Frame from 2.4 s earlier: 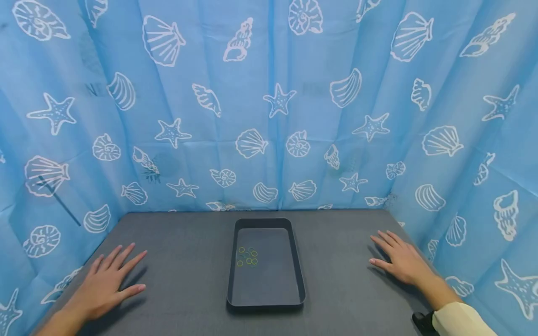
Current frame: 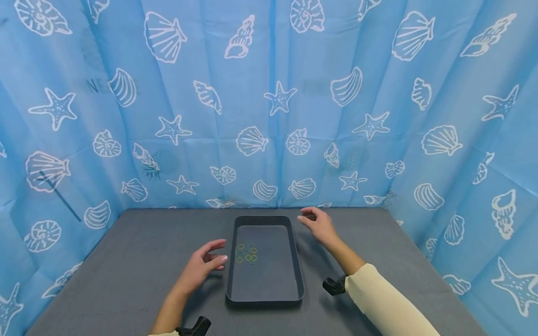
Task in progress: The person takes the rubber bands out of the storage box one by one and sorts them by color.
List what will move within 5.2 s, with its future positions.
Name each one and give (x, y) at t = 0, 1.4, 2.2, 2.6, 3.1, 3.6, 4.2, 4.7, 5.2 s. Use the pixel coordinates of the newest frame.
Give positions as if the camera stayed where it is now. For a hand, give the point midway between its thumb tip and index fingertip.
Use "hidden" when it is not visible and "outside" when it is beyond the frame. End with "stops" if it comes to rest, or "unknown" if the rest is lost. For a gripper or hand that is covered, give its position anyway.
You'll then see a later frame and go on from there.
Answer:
yellow rubber band: (253, 250) (253, 250) (253, 250) (252, 251) (252, 251) (252, 251) (254, 247) (260, 235) (274, 225)
left hand: (231, 249) (239, 258) stops
right hand: (305, 215) (260, 231) (257, 246) (256, 249) (256, 250) (257, 249) (259, 244) (264, 233) (278, 221)

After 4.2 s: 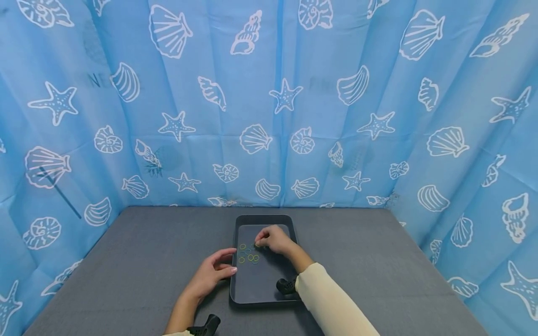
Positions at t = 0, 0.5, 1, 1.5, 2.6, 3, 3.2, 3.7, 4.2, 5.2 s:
yellow rubber band: (257, 247) (264, 235) (277, 225) (296, 221) (308, 235) stops
right hand: (262, 244) (267, 233) (282, 221) (301, 218) (313, 234) (313, 235) (313, 234) (313, 230) (310, 222) (296, 213)

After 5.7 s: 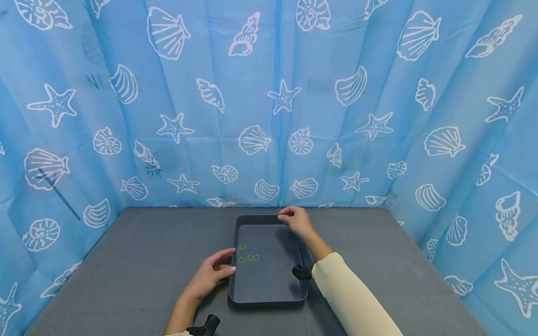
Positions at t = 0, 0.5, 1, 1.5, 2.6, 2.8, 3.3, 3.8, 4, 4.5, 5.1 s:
green rubber band: (253, 246) (253, 246) (253, 246) (253, 246) (254, 247) (254, 246) (255, 246) (258, 238) (261, 233) (278, 230) (299, 232)
right hand: (284, 216) (275, 222) (267, 229) (261, 238) (258, 245) (258, 246) (260, 245) (263, 236) (266, 232) (282, 228) (304, 229)

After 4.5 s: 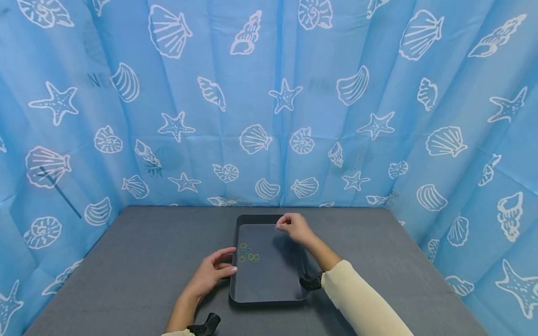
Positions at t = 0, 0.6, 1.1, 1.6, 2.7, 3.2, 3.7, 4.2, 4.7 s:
green rubber band: (278, 230) (300, 231) (306, 240) stops
right hand: (283, 227) (305, 229) (312, 236) (314, 241) (316, 237) (311, 229) (303, 218) (288, 218) (273, 230)

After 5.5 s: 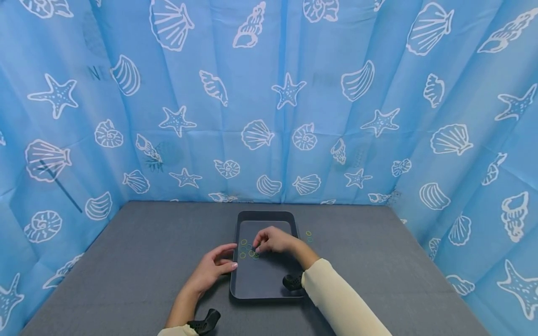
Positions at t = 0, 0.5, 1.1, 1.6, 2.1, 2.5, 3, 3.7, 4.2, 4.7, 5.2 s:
green rubber band: (255, 258) (255, 258) (254, 257) (255, 257) (256, 253) (261, 242) (274, 230) (301, 231) (312, 236) (316, 240) (317, 240)
right hand: (261, 249) (260, 255) (260, 257) (261, 256) (261, 250) (265, 239) (278, 227) (306, 228) (317, 235) (321, 238) (322, 238)

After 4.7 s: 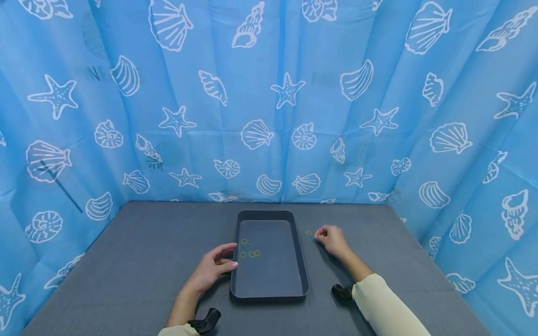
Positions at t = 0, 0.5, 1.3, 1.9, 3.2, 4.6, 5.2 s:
right hand: (321, 237) (322, 238) (323, 234) (310, 219) (265, 228) (261, 253) (263, 247)

